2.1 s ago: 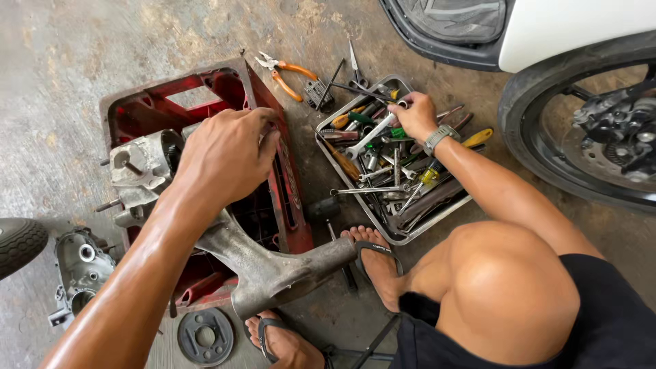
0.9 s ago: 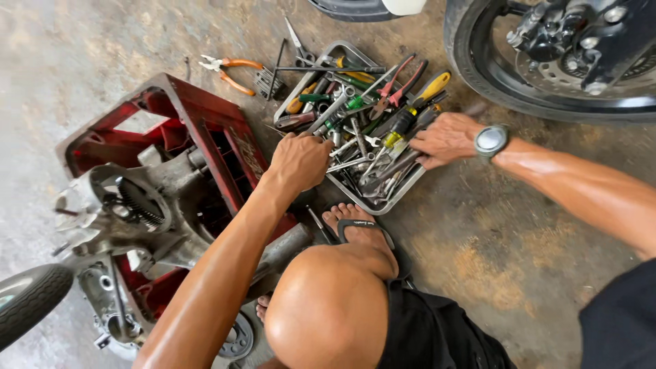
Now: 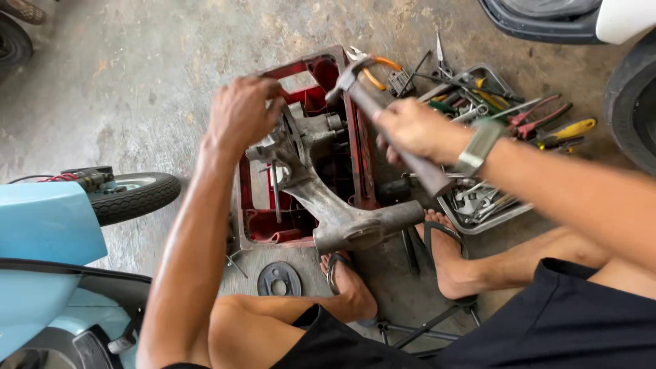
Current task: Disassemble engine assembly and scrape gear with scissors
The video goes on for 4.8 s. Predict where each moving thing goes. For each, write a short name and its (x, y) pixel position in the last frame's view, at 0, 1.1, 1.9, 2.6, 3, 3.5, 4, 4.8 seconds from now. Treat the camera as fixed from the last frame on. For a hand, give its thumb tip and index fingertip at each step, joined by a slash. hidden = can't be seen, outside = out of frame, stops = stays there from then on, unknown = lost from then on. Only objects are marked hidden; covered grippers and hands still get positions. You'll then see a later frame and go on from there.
gray metal engine crankcase with swingarm: (313, 179) (303, 171) stops
claw hammer: (387, 125) (327, 174) (323, 179) (322, 175) (321, 173) (321, 174) (324, 174) (328, 171)
left hand: (280, 99)/(278, 91) (233, 136)/(253, 137) (237, 157)/(250, 138) (239, 156)/(250, 137) stops
right hand: (377, 110)/(378, 126) (327, 163)/(335, 153) (330, 167)/(340, 153) (331, 163)/(343, 148) (327, 164)/(338, 149) stops

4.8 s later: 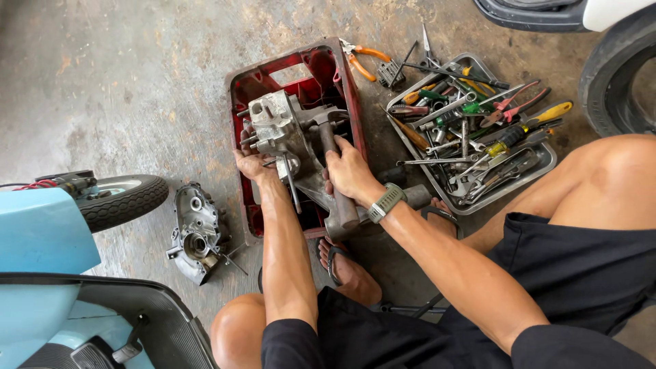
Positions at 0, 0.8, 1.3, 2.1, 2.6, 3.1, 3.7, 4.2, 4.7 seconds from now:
gray metal engine crankcase with swingarm: (299, 159) (302, 159) (306, 164) (313, 167) stops
claw hammer: (334, 161) (336, 161) (451, 96) (471, 141) (464, 144) (457, 147) stops
left hand: (234, 150)/(242, 129) (232, 152)/(242, 133) (235, 155)/(246, 136) (238, 159)/(247, 140) (237, 158)/(243, 138) (232, 150)/(244, 136) (236, 160)/(243, 140) (242, 158)/(250, 138) (245, 158)/(250, 136)
right hand: (328, 152)/(333, 141) (326, 153)/(331, 142) (442, 95)/(445, 76) (471, 149)/(472, 127) (348, 103)/(337, 87) (201, 141)/(206, 141) (222, 145)/(226, 143) (230, 144)/(237, 143) (226, 153)/(233, 154)

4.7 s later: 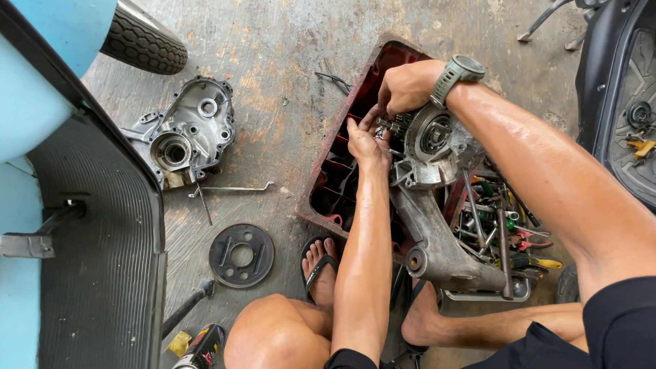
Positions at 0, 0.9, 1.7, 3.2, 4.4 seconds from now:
handful of small metal rollers: (380, 132) (380, 132) (380, 132) (360, 149) (614, 200)
left hand: (350, 120)/(378, 107) (344, 121)/(374, 111) (348, 122)/(368, 114) (331, 144)/(355, 124) outside
right hand: (392, 113)/(383, 117) (379, 121)/(372, 121) (375, 115)/(369, 125) (471, 54)/(441, 64) (618, 153)/(597, 131)

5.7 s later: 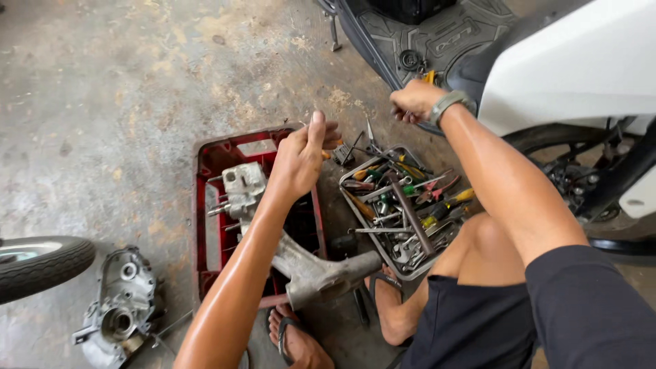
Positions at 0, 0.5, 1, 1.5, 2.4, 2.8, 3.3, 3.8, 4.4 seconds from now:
gray metal engine crankcase with swingarm: (277, 241) (277, 241) (277, 241) (277, 241) (277, 241) (277, 241) (277, 241) (277, 241) (266, 221)
handful of small metal rollers: (402, 109) (417, 62) hidden hidden hidden (418, 69) stops
left hand: (322, 114)/(340, 128) (264, 92)/(296, 108) (283, 103)/(305, 116) (275, 100)/(303, 117) (274, 107)/(298, 123) (251, 126)/(274, 140) (212, 150)/(220, 147) (191, 194)/(192, 184) (202, 205)/(202, 201)
right hand: (392, 101)/(394, 114) (413, 54)/(412, 57) (415, 54)/(411, 55) (416, 57)/(414, 55) (417, 55)/(415, 53) (418, 52)/(424, 53) (331, 94)/(330, 89) (317, 200)/(310, 180) (303, 297)/(307, 258)

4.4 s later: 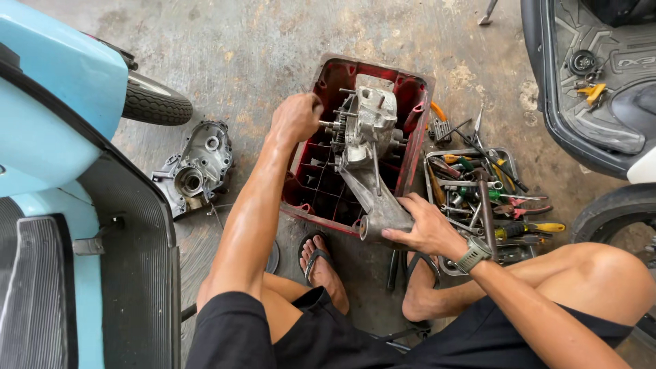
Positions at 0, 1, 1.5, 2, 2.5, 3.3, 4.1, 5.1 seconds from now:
left hand: (323, 112)/(321, 109) (335, 130)/(338, 122) (337, 128)/(337, 121) (337, 128)/(337, 123) (341, 132)/(336, 118) (344, 127)/(343, 119) (343, 127)/(340, 122) (347, 65)/(345, 84)
right hand: (383, 233)/(394, 204) (394, 211)/(398, 195) (389, 158)/(387, 150) (360, 169)/(372, 158) (345, 183)/(364, 164) (342, 181)/(359, 164) (344, 180)/(361, 165) (353, 178)/(350, 188)

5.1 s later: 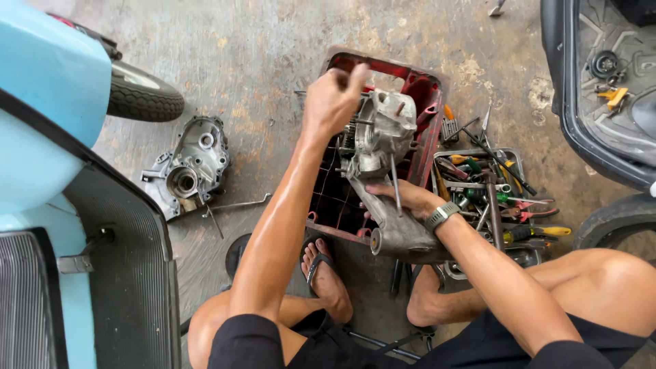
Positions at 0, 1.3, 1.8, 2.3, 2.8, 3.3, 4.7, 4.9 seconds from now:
gray metal engine crankcase with swingarm: (384, 159) (423, 147) (419, 174) (427, 174) (413, 138) (410, 140) (406, 133) (407, 133)
left hand: (365, 68)/(359, 86) (378, 149)/(341, 135) (388, 141)/(352, 146) (384, 135)/(342, 152) (368, 123)/(367, 126) (386, 187)/(368, 192) (346, 189)/(341, 176) (346, 185)/(342, 177)
right hand: (365, 188)/(360, 197) (415, 208)/(438, 177) (424, 224)/(439, 204) (445, 204)/(430, 178) (440, 158)/(425, 128) (455, 159)/(454, 138) (383, 187)/(387, 179) (383, 188)/(387, 180)

